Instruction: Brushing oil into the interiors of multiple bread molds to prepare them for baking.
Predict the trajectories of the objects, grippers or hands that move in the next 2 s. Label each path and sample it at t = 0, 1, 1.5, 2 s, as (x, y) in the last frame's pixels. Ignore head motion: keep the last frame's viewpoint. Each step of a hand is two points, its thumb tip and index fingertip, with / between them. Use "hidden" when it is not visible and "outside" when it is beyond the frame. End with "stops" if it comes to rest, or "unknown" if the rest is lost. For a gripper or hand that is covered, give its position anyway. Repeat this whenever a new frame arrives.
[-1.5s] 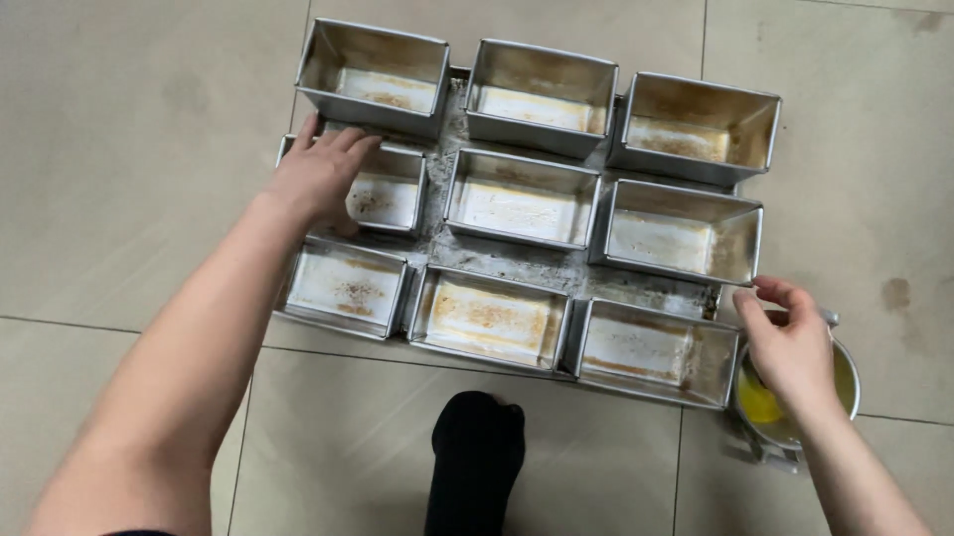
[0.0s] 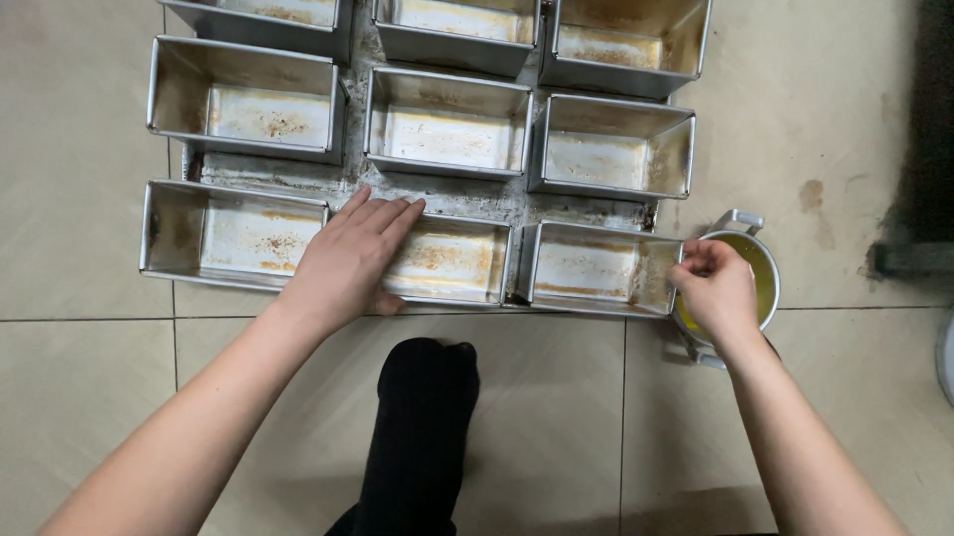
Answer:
baking tray with nine metal bread molds: (440, 149) (440, 149) (412, 148) (360, 13)
left hand: (389, 310)/(418, 200) (62, 82)/(112, 122) (102, 102)/(216, 160) (51, 65)/(187, 123)
right hand: (676, 271)/(683, 253) (731, 127)/(681, 166) (753, 118)/(667, 176) (801, 50)/(687, 128)

